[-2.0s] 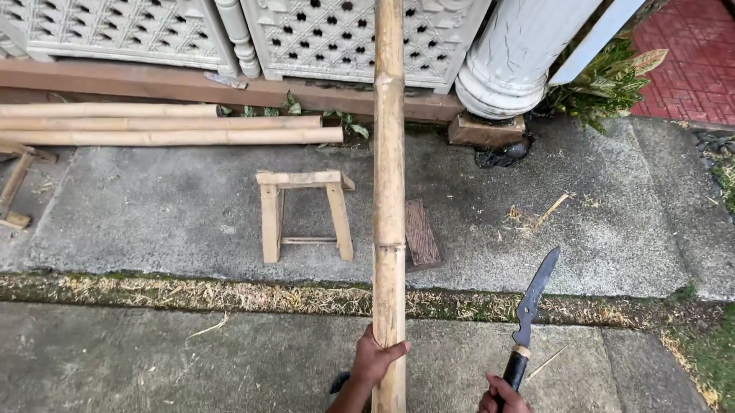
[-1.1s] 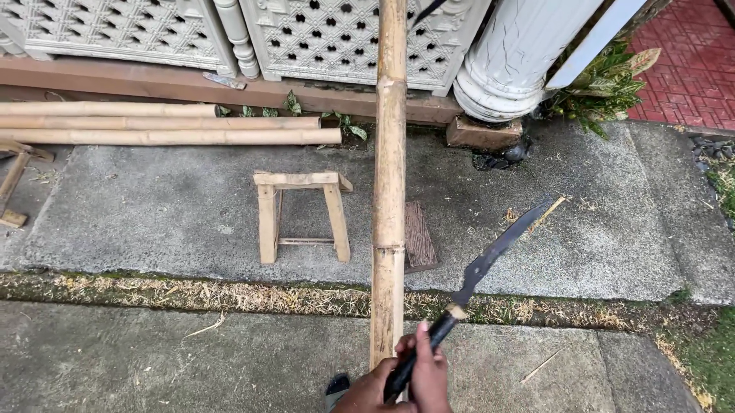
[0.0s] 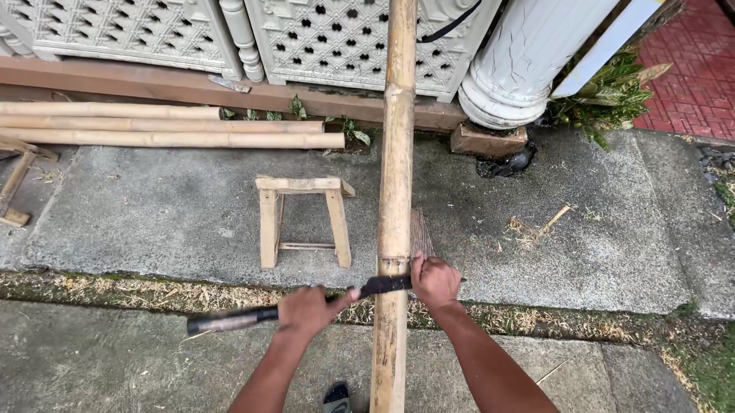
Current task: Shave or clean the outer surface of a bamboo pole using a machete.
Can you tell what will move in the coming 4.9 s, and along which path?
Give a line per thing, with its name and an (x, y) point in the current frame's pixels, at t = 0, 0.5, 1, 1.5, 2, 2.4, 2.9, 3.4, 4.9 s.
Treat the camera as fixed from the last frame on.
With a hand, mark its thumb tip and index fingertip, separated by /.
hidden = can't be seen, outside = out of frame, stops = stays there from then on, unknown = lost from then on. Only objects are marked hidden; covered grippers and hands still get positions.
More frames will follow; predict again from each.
machete with black handle: (326, 303) (324, 262) (323, 272) (325, 259) (323, 257) (320, 346) (321, 277) (321, 259) (316, 333)
left hand: (357, 305)/(322, 319) (353, 263)/(312, 280) (351, 270)/(317, 282) (352, 266)/(313, 281) (353, 261)/(313, 276) (349, 337)/(312, 348) (353, 275)/(316, 291) (358, 256)/(317, 273) (355, 327)/(317, 346)
right hand: (419, 254)/(422, 278) (424, 239)/(428, 261) (425, 245)/(429, 264) (427, 237)/(431, 258) (427, 237)/(427, 256) (424, 326)/(423, 342) (427, 257)/(426, 275) (428, 235)/(429, 255) (426, 309)/(424, 326)

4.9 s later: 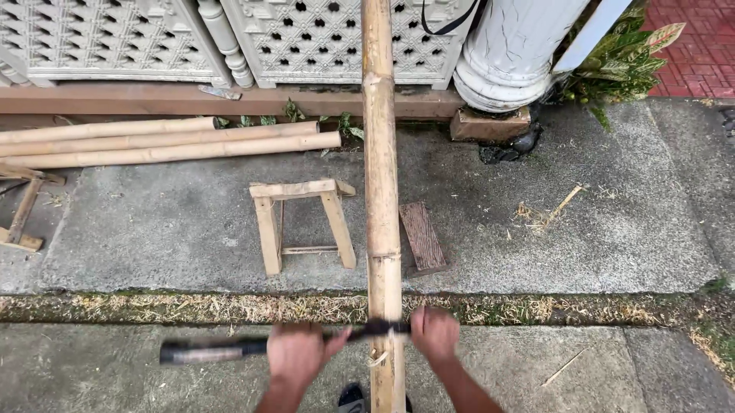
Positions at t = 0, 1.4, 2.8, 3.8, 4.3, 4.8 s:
machete with black handle: (308, 341) (309, 327) (307, 315) (305, 404) (307, 318) (307, 391)
left hand: (345, 333)/(306, 354) (353, 325)/(315, 348) (339, 311)/(301, 327) (345, 393)/(310, 408) (357, 311)/(318, 332) (355, 378)/(320, 396)
right hand: (422, 307)/(422, 324) (426, 306)/(424, 320) (421, 282)/(421, 301) (417, 365)/(420, 382) (422, 284)/(424, 300) (426, 340)/(423, 355)

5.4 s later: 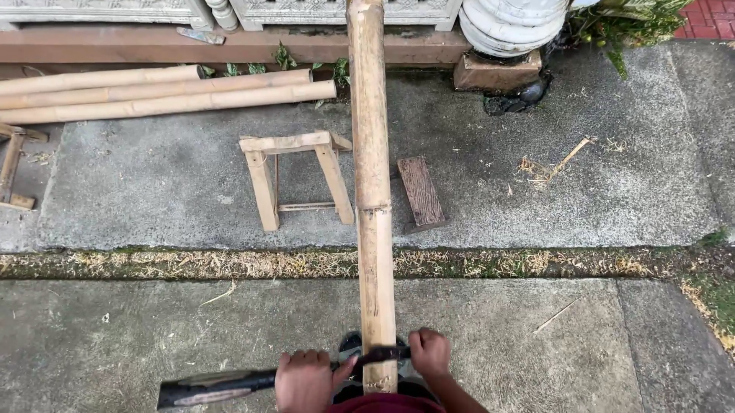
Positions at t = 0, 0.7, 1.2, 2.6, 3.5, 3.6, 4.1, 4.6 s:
machete with black handle: (304, 373) (303, 357) (302, 361) (319, 372) (295, 216) (294, 215) (298, 241) (303, 326)
left hand: (351, 362)/(317, 374) (357, 346)/(322, 362) (356, 348)/(320, 368) (361, 361)/(334, 373) (346, 209)/(311, 228) (347, 210)/(310, 228) (347, 239)/(310, 255) (349, 322)/(310, 338)
right hand: (417, 331)/(417, 344) (414, 311)/(416, 325) (413, 316)/(414, 327) (403, 308)/(407, 322) (397, 171)/(406, 199) (398, 172)/(405, 198) (404, 203)/(408, 232) (407, 290)/(410, 316)

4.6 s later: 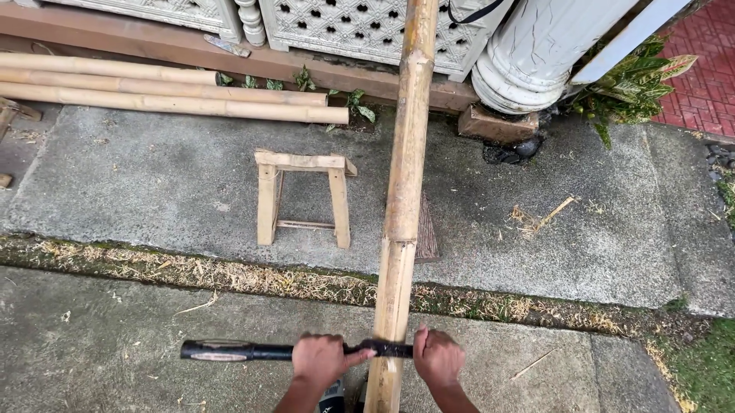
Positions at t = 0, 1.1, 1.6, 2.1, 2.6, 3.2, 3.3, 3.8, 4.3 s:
machete with black handle: (319, 352) (324, 243) (319, 278) (318, 309) (317, 330) (312, 377) (311, 394) (309, 381) outside
left hand: (368, 354)/(327, 366) (385, 249)/(342, 263) (381, 282)/(339, 298) (375, 311)/(334, 328) (373, 333)/(332, 349) (369, 379)/(328, 392) (369, 395)/(326, 406) (365, 383)/(322, 398) outside
right hand: (424, 325)/(424, 351) (436, 219)/(433, 244) (431, 251)/(429, 279) (426, 276)/(428, 297) (426, 297)/(426, 322) (420, 344)/(420, 369) (417, 360)/(421, 379) (414, 345)/(418, 370) (410, 374)/(413, 398)

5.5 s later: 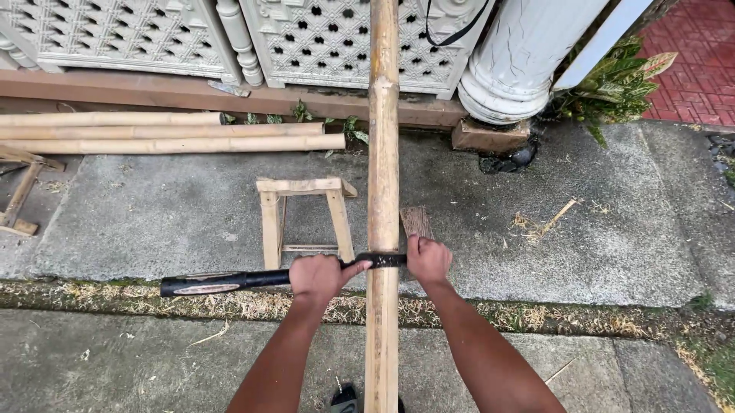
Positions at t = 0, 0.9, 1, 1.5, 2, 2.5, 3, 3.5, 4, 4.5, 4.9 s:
machete with black handle: (305, 273) (299, 308) (300, 294) (307, 286) (309, 262) (300, 331) (299, 380) (302, 327) (304, 327) (312, 411) (303, 337)
left hand: (365, 268)/(327, 290) (364, 303)/(325, 320) (367, 287)/(328, 308) (374, 287)/(334, 298) (377, 261)/(339, 278) (371, 328)/(332, 345) (369, 369)/(328, 385) (366, 321)/(328, 342) (369, 325)/(331, 345) (365, 407)/outside (374, 333)/(335, 352)
right hand: (414, 232)/(416, 255) (410, 268)/(411, 293) (412, 250)/(413, 275) (419, 255)/(417, 282) (420, 229)/(418, 252) (417, 297)/(414, 320) (410, 338)/(412, 360) (416, 285)/(413, 309) (419, 290)/(416, 312) (410, 370)/(414, 388) (415, 297)/(415, 317)

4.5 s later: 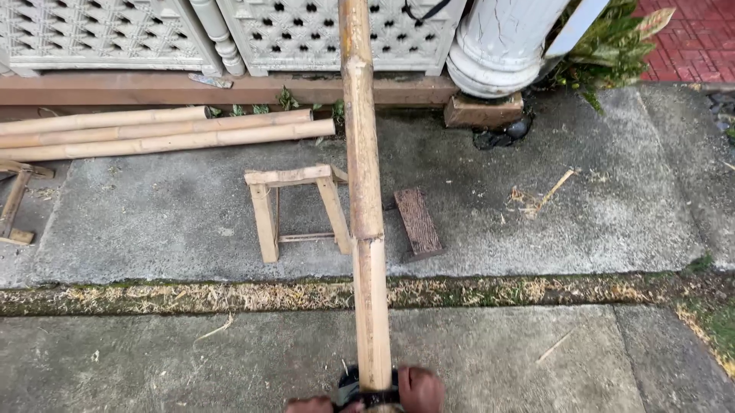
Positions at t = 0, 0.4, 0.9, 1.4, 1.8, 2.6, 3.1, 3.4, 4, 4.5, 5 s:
machete with black handle: (305, 410) (291, 337) (291, 368) (294, 397) (293, 357) (298, 410) (296, 362) (297, 399) (301, 393) (299, 396) (302, 382)
left hand: (358, 403)/outside (360, 329)/(321, 350) (363, 356)/(325, 378) (360, 389)/(322, 405) (361, 345)/(324, 363) (361, 400)/(322, 409) (367, 353)/(330, 372) (366, 390)/(327, 407) (373, 385)/(333, 402) (366, 385)/(329, 402) (357, 375)/(317, 388)
right hand: (404, 363)/(409, 381) (406, 290)/(407, 310) (407, 318)/(406, 336) (405, 352)/(405, 370) (404, 310)/(407, 332) (404, 364)/(406, 376) (407, 319)/(405, 333) (406, 355)/(406, 374) (407, 350)/(409, 360) (407, 349)/(409, 363) (401, 343)/(408, 361)

